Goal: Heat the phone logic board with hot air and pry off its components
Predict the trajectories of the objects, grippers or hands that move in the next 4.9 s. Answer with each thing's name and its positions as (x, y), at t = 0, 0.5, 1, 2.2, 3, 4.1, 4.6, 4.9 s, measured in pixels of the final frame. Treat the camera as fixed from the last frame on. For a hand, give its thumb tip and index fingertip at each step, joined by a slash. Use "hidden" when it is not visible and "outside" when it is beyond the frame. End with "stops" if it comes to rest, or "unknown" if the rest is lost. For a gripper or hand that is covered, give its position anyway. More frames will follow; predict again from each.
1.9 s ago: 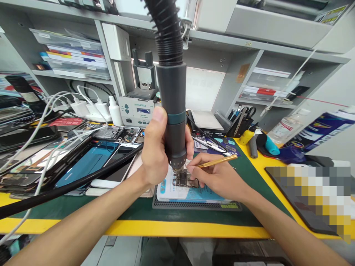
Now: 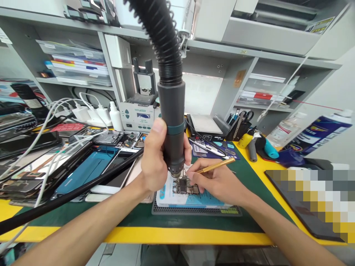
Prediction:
black hot air gun handpiece: (174, 132) (172, 131) (174, 132) (178, 132) (172, 128) (167, 122) (175, 121) (180, 121)
gold-handled precision knife: (212, 167) (212, 164) (209, 163) (208, 162) (208, 163) (204, 162) stops
left hand: (161, 117)/(190, 151) (155, 112)/(190, 147) (158, 110)/(192, 147) (160, 108)/(191, 141) (152, 109)/(186, 139) (148, 108)/(185, 141) unknown
right hand: (189, 175)/(190, 179) (191, 172)/(192, 176) (191, 173)/(191, 176) (189, 171)/(189, 175) (189, 172)/(188, 177) (190, 172)/(191, 178) (196, 175)/(197, 179) (194, 172)/(194, 174)

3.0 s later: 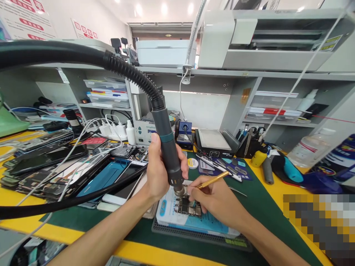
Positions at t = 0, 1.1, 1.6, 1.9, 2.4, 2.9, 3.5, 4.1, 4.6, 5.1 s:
black hot air gun handpiece: (169, 148) (165, 143) (171, 143) (175, 143) (181, 143) (185, 140) stops
gold-handled precision knife: (209, 182) (205, 180) (206, 180) (205, 180) (211, 176) stops
right hand: (189, 190)/(189, 196) (190, 190)/(191, 196) (196, 194)/(197, 198) (195, 191)/(194, 193) (198, 187)/(198, 189) (198, 185)/(199, 187) (196, 183)/(197, 187) stops

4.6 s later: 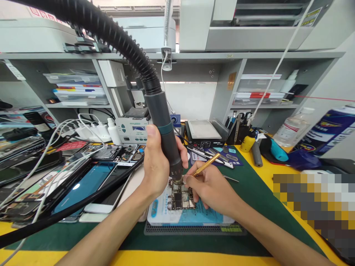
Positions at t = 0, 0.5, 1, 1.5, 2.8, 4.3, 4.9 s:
gold-handled precision knife: (202, 167) (203, 167) (203, 167) (204, 168) (202, 167) (204, 167) (217, 163)
right hand: (185, 177)/(189, 180) (184, 177)/(188, 180) (187, 178)/(188, 180) (187, 179)/(189, 179) (190, 181)/(189, 179) (186, 178)/(188, 178) (200, 168)/(196, 156)

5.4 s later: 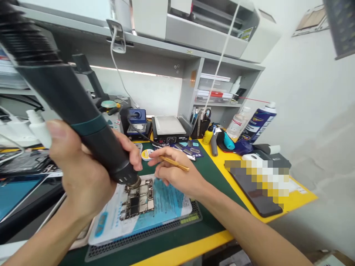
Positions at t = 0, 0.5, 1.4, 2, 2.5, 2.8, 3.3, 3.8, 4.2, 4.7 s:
gold-handled precision knife: (171, 162) (169, 166) (176, 163) (171, 148) (164, 159) (163, 159) stops
left hand: (48, 114)/(129, 149) (49, 125)/(128, 151) (31, 113)/(128, 149) (51, 114)/(126, 150) (45, 117)/(128, 152) (47, 116)/(127, 152) (47, 116)/(125, 151) (44, 118)/(126, 151) (45, 117)/(125, 151) (53, 115)/(124, 150)
right hand: (157, 174)/(151, 159) (155, 176)/(149, 165) (148, 161)/(151, 168) (148, 156)/(152, 168) (149, 173)/(148, 176) (146, 177)/(145, 179) (142, 175)/(142, 178) (146, 176)/(144, 178) (146, 178)/(144, 180) (146, 180)/(144, 182)

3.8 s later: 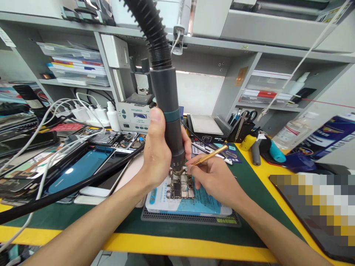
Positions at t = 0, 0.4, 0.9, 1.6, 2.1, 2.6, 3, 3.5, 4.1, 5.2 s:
right hand: (190, 167)/(187, 168) (189, 169)/(187, 170) (190, 170)/(188, 172) (188, 168)/(188, 171) (188, 165)/(188, 168) (193, 164)/(193, 167) (194, 165)/(194, 167) (194, 167)/(194, 168) (192, 168)/(191, 168) (190, 169)/(190, 170)

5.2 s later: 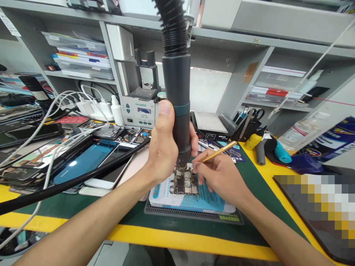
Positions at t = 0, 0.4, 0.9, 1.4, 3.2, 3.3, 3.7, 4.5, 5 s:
black hot air gun handpiece: (181, 112) (182, 113) (177, 115) (177, 112) hidden hidden (175, 132) (170, 122) (169, 118)
gold-handled precision knife: (214, 154) (212, 156) (213, 154) (213, 156) (209, 155) (211, 156) (210, 157) (215, 155) (209, 161)
left hand: (160, 96)/(197, 137) (157, 99)/(197, 137) (148, 100)/(198, 140) (153, 96)/(195, 139) unknown
right hand: (195, 166)/(194, 167) (194, 167)/(193, 170) (192, 168)/(193, 169) (193, 167)/(193, 169) (197, 170)/(196, 170) (197, 169)/(196, 170) (193, 167)/(193, 168) (195, 162)/(194, 165) (189, 171)/(190, 174)

